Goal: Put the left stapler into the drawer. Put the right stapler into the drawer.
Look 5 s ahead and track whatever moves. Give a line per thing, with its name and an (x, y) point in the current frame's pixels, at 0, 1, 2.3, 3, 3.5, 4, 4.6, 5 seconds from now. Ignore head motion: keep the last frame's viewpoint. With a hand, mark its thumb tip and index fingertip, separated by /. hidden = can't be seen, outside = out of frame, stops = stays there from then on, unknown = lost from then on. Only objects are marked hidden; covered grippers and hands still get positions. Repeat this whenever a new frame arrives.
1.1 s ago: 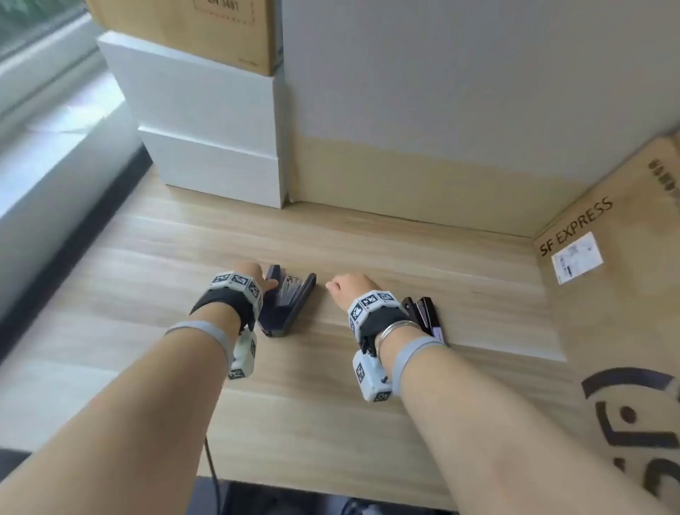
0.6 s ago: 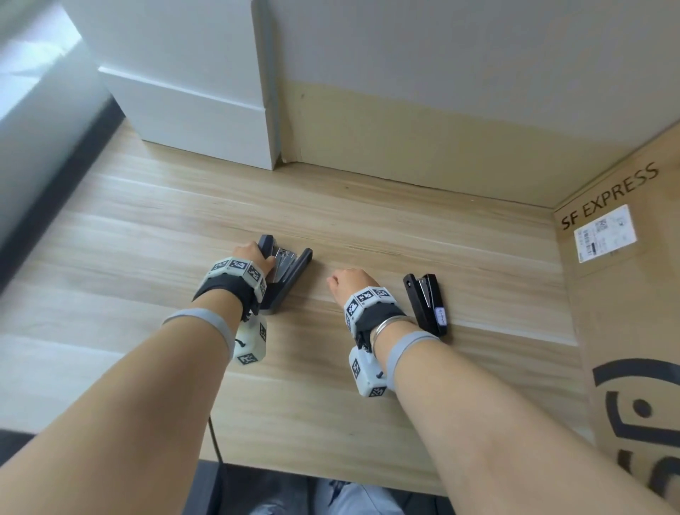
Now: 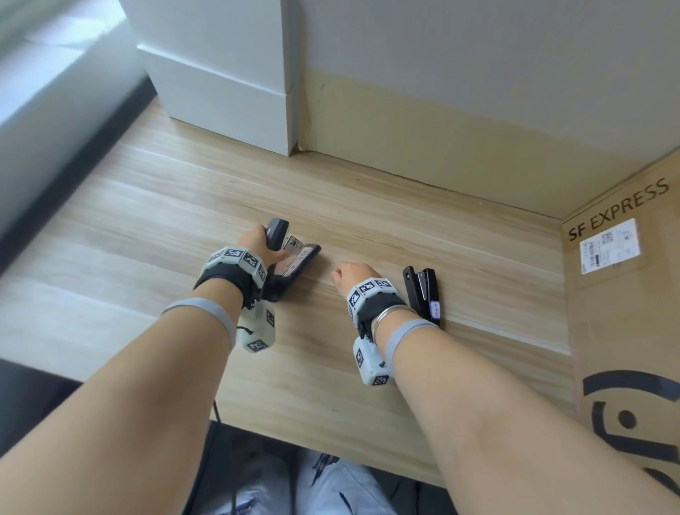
large dark gray stapler: (285, 260) (15, 414) (105, 432) hidden hidden hidden hidden hidden
small black stapler: (423, 295) (423, 295) (423, 295) (423, 295) (423, 295) (414, 288) (321, 300) (164, 380)
left hand: (287, 253)/(265, 241) (20, 413)/outside (105, 446)/(96, 436) (78, 415)/(82, 398) (199, 321)/(197, 306) (267, 290)/(267, 284) (212, 311)/(221, 305) (81, 373)/(99, 364)
right hand: (340, 268)/(342, 275) (211, 314)/(212, 290) (188, 318)/(191, 285) (200, 329)/(211, 299) (361, 305)/(359, 288) (411, 298)/(438, 271) (316, 322)/(339, 285) (145, 409)/(182, 345)

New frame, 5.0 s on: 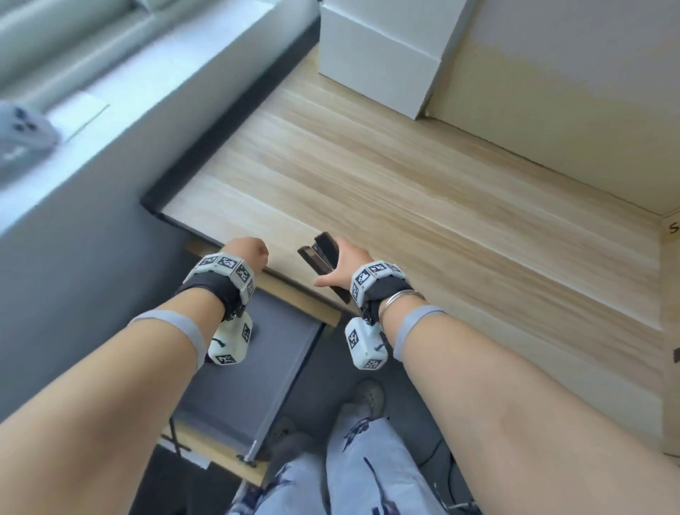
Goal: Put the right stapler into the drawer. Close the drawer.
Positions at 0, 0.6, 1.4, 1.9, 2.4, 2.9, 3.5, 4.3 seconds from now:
small black stapler: (326, 264) (251, 345) (260, 351) (255, 358) (255, 358) (255, 358) (255, 358) hidden
gray drawer with wooden front: (250, 366) (250, 366) (250, 366) (250, 366) (250, 366) (229, 365) (246, 330) (254, 299)
left hand: (260, 251)/(264, 251) (184, 336)/(193, 336) (191, 358)/(200, 358) (179, 373)/(189, 372) (145, 420)/(148, 421) (161, 451)/(153, 454) (208, 371)/(201, 382) (263, 290)/(251, 301)
right hand: (313, 282)/(333, 247) (249, 341)/(261, 330) (251, 347)/(276, 347) (266, 334)/(279, 327) (283, 261)/(279, 263) (331, 258)/(337, 236) (327, 259)/(339, 230) (328, 258)/(347, 226)

